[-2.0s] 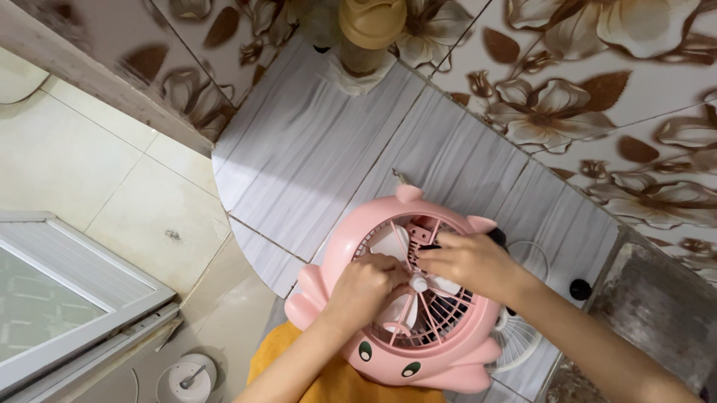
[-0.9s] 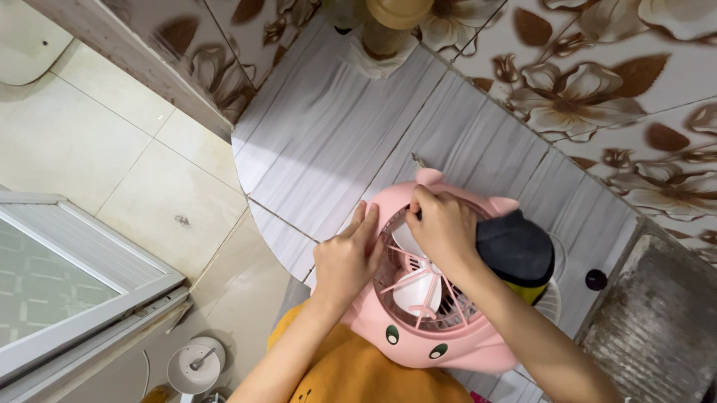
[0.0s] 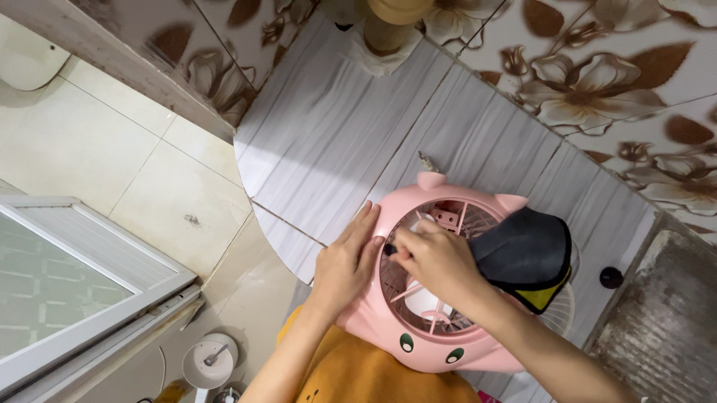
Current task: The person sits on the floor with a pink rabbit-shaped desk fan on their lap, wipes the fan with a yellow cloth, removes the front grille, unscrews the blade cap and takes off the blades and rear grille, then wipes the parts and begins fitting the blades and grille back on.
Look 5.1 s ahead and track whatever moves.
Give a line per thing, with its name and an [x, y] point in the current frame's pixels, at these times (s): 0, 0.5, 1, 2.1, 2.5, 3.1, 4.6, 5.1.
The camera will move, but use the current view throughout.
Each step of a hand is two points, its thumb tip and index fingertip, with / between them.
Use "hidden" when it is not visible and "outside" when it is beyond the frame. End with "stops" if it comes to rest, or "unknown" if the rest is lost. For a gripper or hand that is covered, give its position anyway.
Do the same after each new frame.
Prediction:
pink rabbit-shaped desk fan: [435, 274] [439, 279] [439, 297] [405, 317] [419, 318] [440, 302] [417, 297] [409, 297]
yellow and dark grey cloth: [524, 255] [529, 259] [550, 279] outside [464, 402] [455, 356] [443, 350] [450, 372]
left hand: [379, 240]/[374, 209] [390, 251]/[368, 211] [372, 276]/[348, 234] [367, 376]/[368, 331] [388, 353]/[391, 324] [427, 303]/[435, 276] [397, 307]/[421, 281] [393, 308]/[410, 287]
right hand: [396, 258]/[409, 250] [418, 272]/[423, 264] [548, 313]/[562, 301] outside/[496, 398] [505, 396]/[496, 366] [448, 350]/[454, 335] [356, 368]/[426, 322] [361, 346]/[425, 310]

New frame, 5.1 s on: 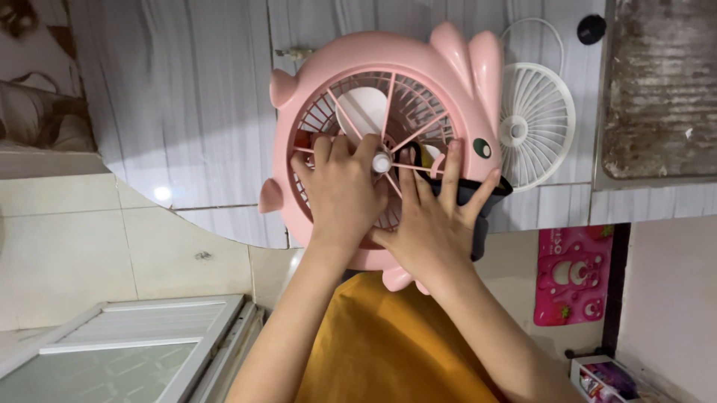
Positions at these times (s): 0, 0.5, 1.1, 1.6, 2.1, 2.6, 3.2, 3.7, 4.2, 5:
pink rabbit-shaped desk fan: [383, 157] [377, 161] [372, 161] [374, 162] [377, 165] [376, 156] [382, 142] [391, 127] [390, 127] [387, 133]
yellow and dark grey cloth: [470, 199] [466, 203] [468, 204] [470, 207] [486, 200] [457, 184] [496, 187] [559, 127] [495, 187] [494, 189]
left hand: [373, 178]/[373, 144] [370, 183]/[366, 152] [365, 182]/[361, 154] [369, 182]/[363, 156] [384, 183]/[364, 160] [379, 189]/[366, 152] [386, 178]/[371, 139] [398, 163]/[379, 127] [394, 163]/[378, 126] [395, 169]/[375, 132]
right hand: [369, 236]/[409, 160] [374, 237]/[409, 174] [372, 243]/[401, 178] [375, 246]/[401, 181] [420, 217]/[420, 189] [450, 188]/[457, 179] [420, 196]/[435, 186] [489, 151]/[504, 126] [406, 195]/[413, 149] [407, 185]/[414, 130]

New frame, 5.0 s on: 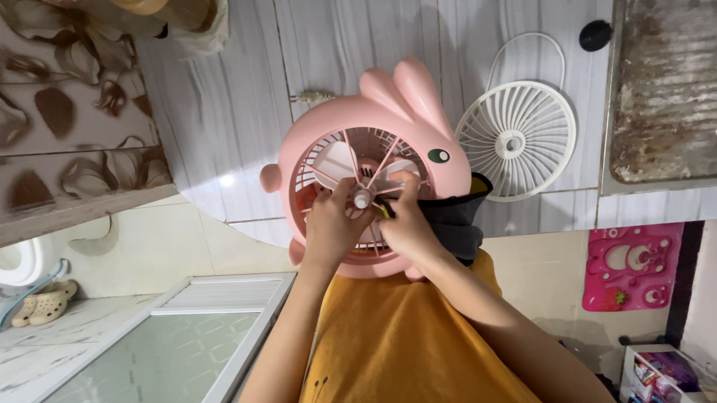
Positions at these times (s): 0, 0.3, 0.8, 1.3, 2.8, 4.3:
pink rabbit-shaped desk fan: [365, 184] [365, 185] [366, 187] [369, 187] [388, 184] [381, 185]
yellow and dark grey cloth: [454, 222] [452, 221] [454, 227] [461, 209] [475, 224] [463, 213]
left hand: [372, 211]/[356, 183] [373, 211]/[356, 182] [375, 215]/[358, 187] [380, 214]/[359, 182] [385, 197]/[379, 181] [385, 203]/[369, 181]
right hand: [385, 219]/[391, 175] [381, 218]/[388, 180] [379, 220]/[387, 186] [415, 224]/[399, 184] [410, 184]/[400, 176] [416, 189]/[402, 173]

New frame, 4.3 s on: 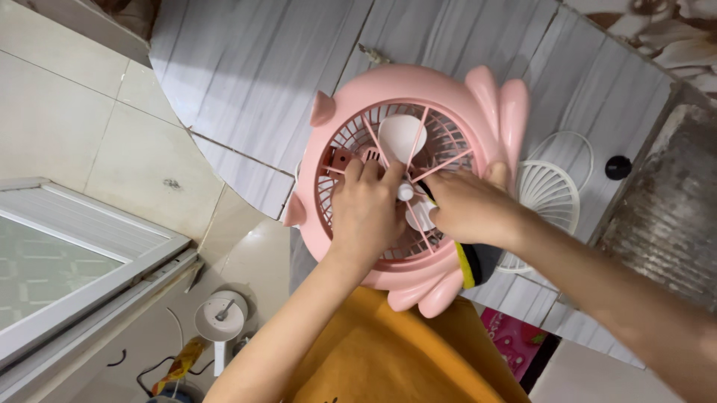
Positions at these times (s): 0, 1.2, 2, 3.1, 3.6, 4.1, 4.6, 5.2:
pink rabbit-shaped desk fan: [406, 185] [407, 179] [409, 178] [412, 178] [415, 180] [423, 186] [427, 130] [402, 119]
yellow and dark grey cloth: [475, 260] [489, 234] [493, 233] [492, 231] [505, 214] [514, 234] [491, 240] [435, 198]
left hand: [396, 207]/[398, 172] [392, 199]/[398, 166] [394, 197]/[399, 165] [398, 192]/[402, 164] [402, 190]/[405, 163] [420, 200]/[411, 166] [406, 154]/[415, 128] [392, 162]/[381, 142]
right hand: [438, 210]/[427, 186] [461, 205]/[429, 193] [465, 197]/[441, 188] [462, 193]/[438, 178] [521, 191]/[485, 167] [535, 194]/[512, 184] [547, 186]/[512, 184] [469, 193]/[464, 172]

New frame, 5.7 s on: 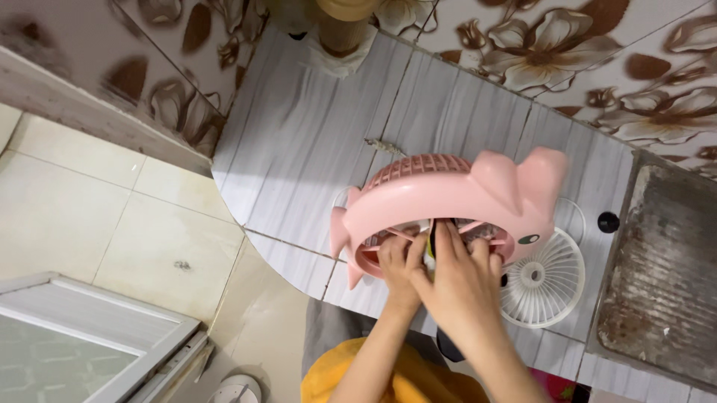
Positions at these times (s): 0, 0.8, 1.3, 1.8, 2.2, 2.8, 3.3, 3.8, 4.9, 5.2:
pink rabbit-shaped desk fan: [439, 213] [437, 215] [437, 213] [438, 213] [438, 214] [447, 217] [447, 217] [443, 218] [456, 275] [462, 277]
yellow and dark grey cloth: [441, 302] [441, 300] [437, 303] [441, 304] [441, 306] [444, 315] [447, 316] [456, 325] [536, 364] [559, 372]
left hand: [431, 251]/[426, 232] [429, 252]/[426, 236] [427, 256]/[424, 235] [435, 249]/[419, 245] [433, 251]/[423, 247] [437, 254]/[430, 250] [436, 253]/[430, 249] [436, 255]/[433, 249] [443, 287]/[451, 258] [458, 287]/[457, 254]
right hand: [418, 263]/[441, 214] [438, 256]/[437, 239] [436, 247]/[429, 227] [441, 247]/[428, 225] [444, 248]/[422, 223] [452, 246]/[450, 230] [451, 247]/[457, 232] [454, 252]/[453, 236] [587, 330]/[557, 311] [610, 347]/[580, 329]

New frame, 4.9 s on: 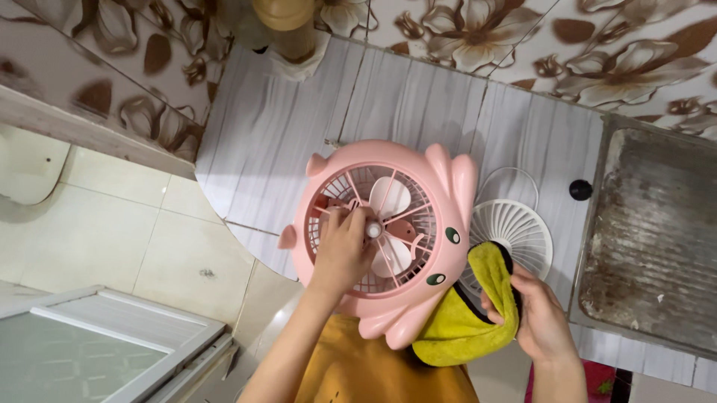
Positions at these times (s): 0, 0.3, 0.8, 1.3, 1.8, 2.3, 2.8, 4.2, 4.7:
pink rabbit-shaped desk fan: [381, 233] [385, 233] [391, 234] [392, 234] [388, 224] [387, 217] [385, 213] [394, 212] [392, 210]
yellow and dark grey cloth: [470, 313] [495, 321] [495, 337] [498, 293] [464, 244] [453, 234] [450, 222] [460, 230] [453, 217]
left hand: [373, 245]/[372, 217] [385, 244]/[376, 212] [391, 240]/[385, 207] [385, 242]/[387, 205] [385, 230]/[383, 194] [383, 223]/[383, 188] [381, 222]/[383, 185] [394, 220]/[394, 177] [393, 220]/[393, 173]
right hand: [515, 277]/[490, 263] [539, 292]/[518, 281] [478, 302]/[466, 300] [497, 248]/[487, 223] [418, 207]/[404, 204] [406, 209]/[398, 148] [406, 192]/[411, 142] [424, 203]/[416, 199] [455, 191]/[423, 188]

